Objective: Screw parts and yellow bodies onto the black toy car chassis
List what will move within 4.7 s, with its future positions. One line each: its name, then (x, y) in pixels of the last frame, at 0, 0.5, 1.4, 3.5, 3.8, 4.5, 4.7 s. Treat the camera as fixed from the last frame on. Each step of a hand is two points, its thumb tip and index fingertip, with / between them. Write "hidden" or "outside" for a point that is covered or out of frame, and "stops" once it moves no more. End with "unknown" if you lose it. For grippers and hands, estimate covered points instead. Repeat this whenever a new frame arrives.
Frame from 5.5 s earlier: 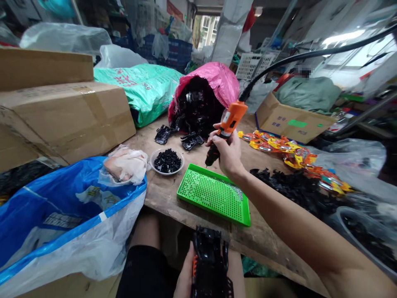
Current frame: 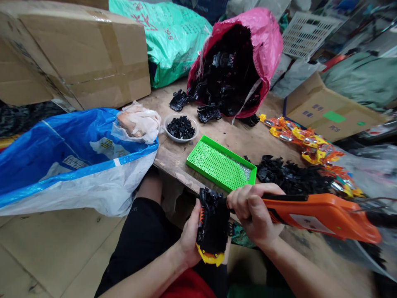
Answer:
orange electric screwdriver: (305, 214) (295, 193) (268, 130) (306, 212) (297, 209) (280, 205) (272, 195)
right hand: (249, 194)/(252, 202) (250, 182)/(255, 184) (248, 124)/(253, 128) (247, 197)/(245, 201) unknown

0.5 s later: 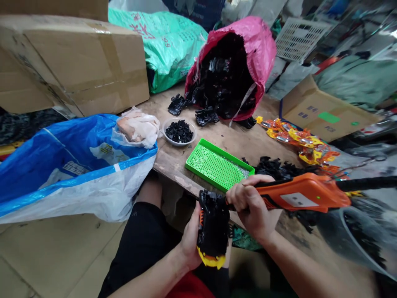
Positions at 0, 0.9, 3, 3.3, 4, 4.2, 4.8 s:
orange electric screwdriver: (289, 195) (263, 133) (299, 213) (290, 211) (275, 207) (267, 197) (256, 190)
right hand: (247, 185)/(252, 187) (244, 128)/(249, 131) (243, 200)/(242, 204) unknown

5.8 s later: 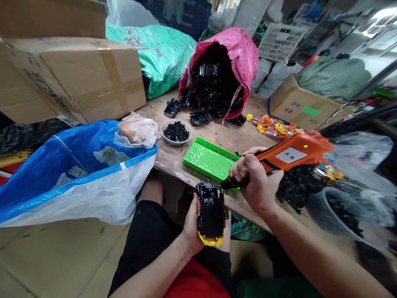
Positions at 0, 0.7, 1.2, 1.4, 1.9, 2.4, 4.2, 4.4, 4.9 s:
orange electric screwdriver: (279, 160) (265, 175) (260, 176) (258, 176) (248, 176) (274, 156) (245, 93) stops
black toy car chassis with yellow body: (210, 214) (213, 214) (213, 213) (213, 213) (216, 214) (210, 212) (188, 202) (187, 202) (188, 199)
left hand: (197, 193)/(221, 203) (198, 192)/(218, 199) (199, 192)/(219, 196) (199, 191)/(217, 195) (200, 194)/(212, 192) (197, 192)/(215, 196) (172, 188)/(200, 198) (170, 193)/(196, 197) unknown
right hand: (244, 153)/(250, 156) (229, 171)/(233, 172) (224, 172)/(228, 174) (223, 172)/(228, 175) (216, 172)/(221, 175) (234, 152)/(241, 154) (197, 219)/(194, 222) (197, 215)/(195, 216) (213, 198)/(200, 203)

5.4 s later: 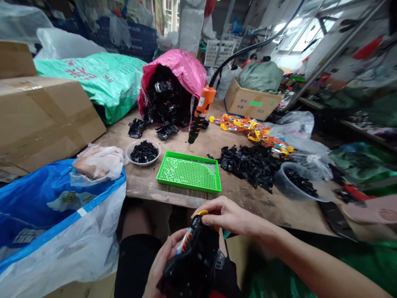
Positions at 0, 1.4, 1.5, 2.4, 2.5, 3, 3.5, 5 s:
black toy car chassis with yellow body: (194, 258) (210, 262) (210, 263) (209, 254) (208, 254) (208, 255) (207, 259) (206, 252)
curved black plastic part: hidden hidden hidden hidden hidden (225, 153) (211, 209) hidden
left hand: (172, 234)/(188, 230) (198, 234)/(227, 258) (196, 234)/(227, 260) (196, 233)/(221, 244) (195, 233)/(221, 244) (195, 233)/(222, 242) (194, 232)/(225, 251) (196, 242)/(206, 235)
right hand: (199, 224)/(192, 222) (204, 226)/(199, 225) (203, 226)/(198, 225) (226, 162)/(219, 167) (225, 162)/(220, 168) (230, 160)/(225, 159) (214, 212)/(209, 207) (195, 230)/(196, 227)

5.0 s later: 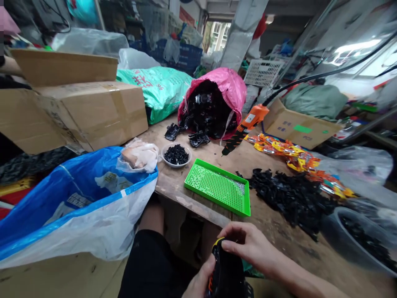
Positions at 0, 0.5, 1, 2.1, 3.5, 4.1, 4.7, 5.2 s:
black toy car chassis with yellow body: (227, 275) (227, 275) (224, 293) (224, 291) (204, 270) (193, 258) (191, 251) (191, 250)
curved black plastic part: hidden hidden (220, 245) (221, 240) (198, 228) (188, 223) stops
left hand: (217, 259)/(227, 256) (212, 260)/(222, 254) (211, 252)/(240, 269) (209, 250)/(240, 277) (188, 239)/(219, 249) (185, 235)/(204, 236) (183, 240)/(197, 235) (180, 235)/(193, 230)
right hand: (219, 246)/(218, 243) (217, 245)/(217, 243) (218, 245)/(215, 241) (214, 239)/(213, 237) (198, 236)/(199, 226) (186, 230)/(188, 224) (179, 157)/(174, 156) (179, 156)/(175, 155)

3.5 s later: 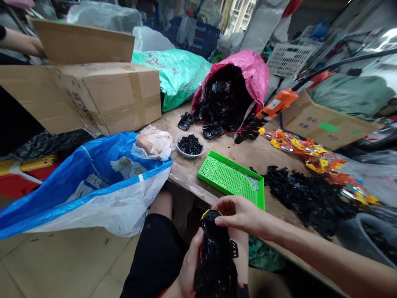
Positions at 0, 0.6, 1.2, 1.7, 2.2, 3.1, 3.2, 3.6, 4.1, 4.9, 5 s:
black toy car chassis with yellow body: (216, 255) (207, 243) (204, 237) (205, 236) (205, 239) (221, 247) (221, 247) (221, 249) (221, 248) stops
curved black plastic part: (212, 217) (202, 211) (202, 211) (203, 211) (202, 211) hidden hidden hidden hidden (213, 212) (214, 211)
small black plastic clip: hidden hidden hidden (190, 141) (201, 146) hidden hidden hidden hidden (218, 215) (216, 218)
left hand: (201, 226)/(231, 238) (199, 222)/(217, 224) (197, 226)/(210, 223) (195, 221)/(206, 218) (200, 223)/(212, 218) (205, 223)/(232, 231) (206, 223)/(233, 232) (205, 223)/(229, 231) (206, 224)/(231, 227) (206, 222)/(236, 237) (205, 221)/(236, 240)
right hand: (213, 224)/(212, 215) (200, 217)/(201, 212) (193, 146)/(187, 145) (192, 146)/(189, 144) (198, 147)/(198, 145) (216, 220)/(215, 224) (216, 220)/(216, 225) (216, 221)/(214, 224) (215, 220)/(214, 223) (221, 214)/(220, 219) (233, 195)/(233, 199)

